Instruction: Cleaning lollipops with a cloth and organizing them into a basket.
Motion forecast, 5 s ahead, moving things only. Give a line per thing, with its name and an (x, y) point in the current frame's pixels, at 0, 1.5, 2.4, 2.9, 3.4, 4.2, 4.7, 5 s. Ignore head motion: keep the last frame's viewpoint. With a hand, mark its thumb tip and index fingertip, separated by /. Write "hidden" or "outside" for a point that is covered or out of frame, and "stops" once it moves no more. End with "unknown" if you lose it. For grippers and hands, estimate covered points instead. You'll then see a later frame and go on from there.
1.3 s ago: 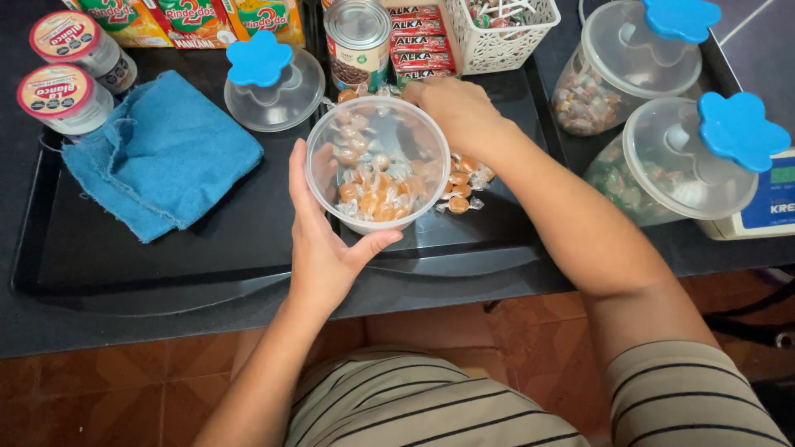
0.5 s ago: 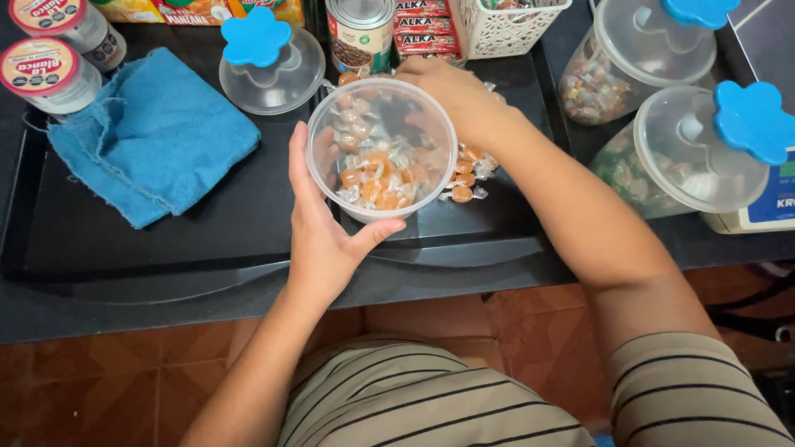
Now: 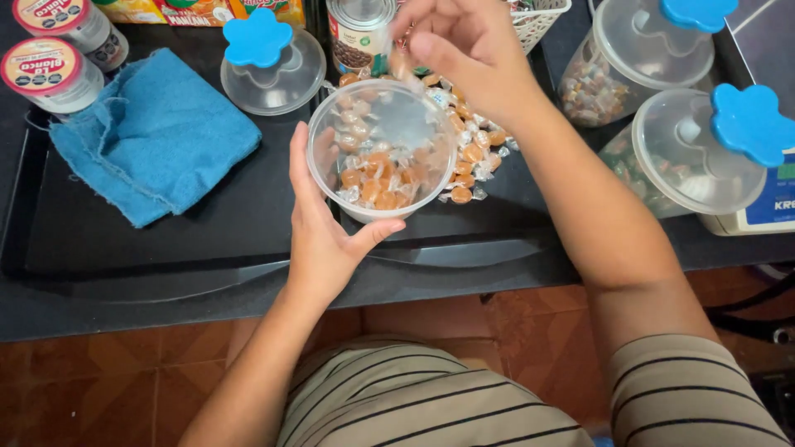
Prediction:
right hand: (412, 44)/(392, 38) (406, 34)/(398, 53) (404, 30)/(392, 41) (389, 113)/(355, 115) (410, 54)/(392, 30) (371, 134)/(338, 118) (391, 139)/(388, 132) (389, 138)/(402, 125)

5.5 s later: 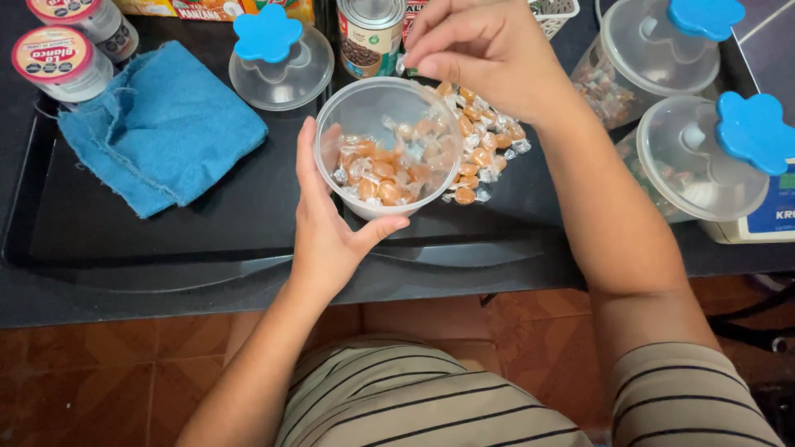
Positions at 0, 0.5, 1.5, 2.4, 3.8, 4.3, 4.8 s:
wrapped caramel candy: hidden hidden (393, 118) (418, 52) hidden hidden hidden
right hand: (416, 67)/(407, 63) (400, 132)/(397, 128) (412, 104)/(410, 92) (422, 50)/(407, 35) (467, 79)/(449, 91) (421, 107)/(428, 86) (443, 111)/(451, 91)

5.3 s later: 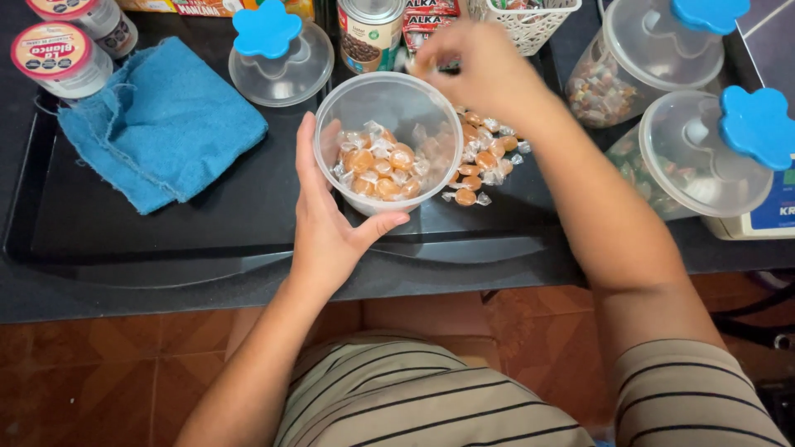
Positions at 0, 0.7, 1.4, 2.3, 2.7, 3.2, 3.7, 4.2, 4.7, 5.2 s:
wrapped caramel candy: hidden hidden (464, 82) (441, 95) hidden hidden hidden hidden hidden hidden
right hand: (421, 73)/(416, 74) (466, 119)/(442, 83) (465, 83)/(457, 69) (441, 75)/(420, 59) (464, 123)/(446, 101) (459, 67)/(446, 61) (437, 149)/(450, 139) (498, 88)/(481, 84) (418, 140)/(440, 123) (427, 64)/(421, 19)

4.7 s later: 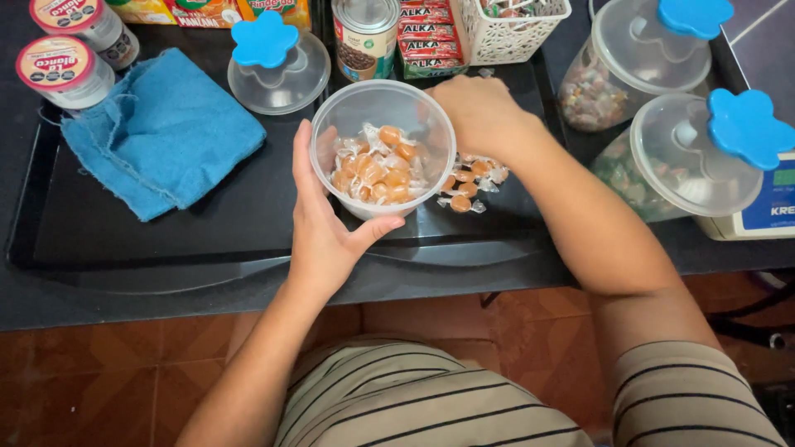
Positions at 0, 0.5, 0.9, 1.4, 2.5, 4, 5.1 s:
clear round plastic container: (381, 149) (382, 148) (381, 148) (382, 149) (385, 132) stops
left hand: (403, 218)/(302, 126) (402, 218)/(302, 126) (401, 219)/(301, 127) (404, 217)/(305, 126) (405, 199)/(310, 106) (399, 196)/(329, 124) (397, 198)/(330, 128)
right hand: (414, 143)/(435, 127) (420, 70)/(413, 26) (440, 108)/(444, 96) (403, 75)/(395, 46) (444, 70)/(456, 68) (466, 99)/(445, 95) (484, 101)/(475, 101)

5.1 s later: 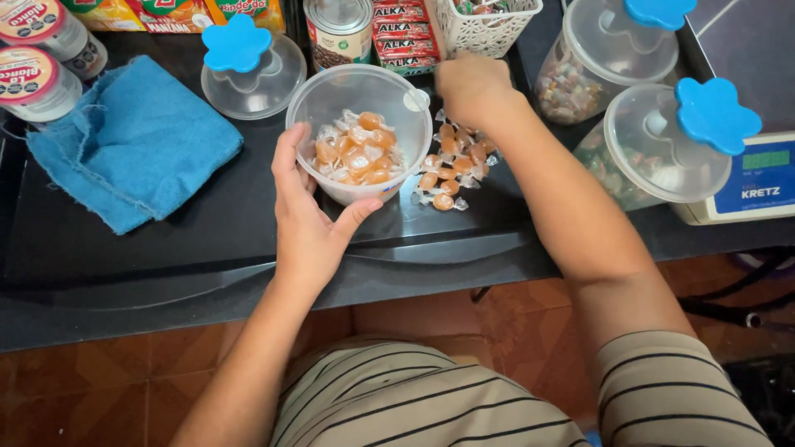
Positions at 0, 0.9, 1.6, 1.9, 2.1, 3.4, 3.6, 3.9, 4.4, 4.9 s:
right hand: (460, 97)/(452, 97) (386, 87)/(373, 82) (382, 62)/(373, 29) (416, 157)/(428, 130) (404, 152)/(413, 121) (429, 166)/(431, 147) (418, 156)/(432, 142) (440, 50)/(410, 64) (446, 206)/(437, 178) (419, 188)/(417, 163)

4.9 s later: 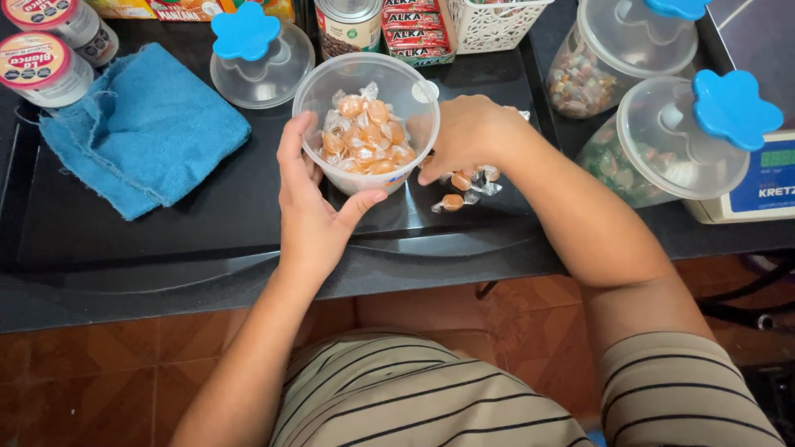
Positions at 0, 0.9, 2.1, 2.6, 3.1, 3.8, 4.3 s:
wrapped caramel candy: (452, 201) (452, 201) (450, 200) (455, 65) hidden hidden hidden
wrapped caramel candy: hidden hidden hidden (464, 177) (464, 177) (442, 100) hidden
right hand: (424, 180)/(423, 155) (456, 114)/(454, 100) (454, 211)/(445, 180) (431, 78)/(416, 68) (419, 75)/(411, 45) (448, 110)/(436, 78) (506, 202)/(483, 157)

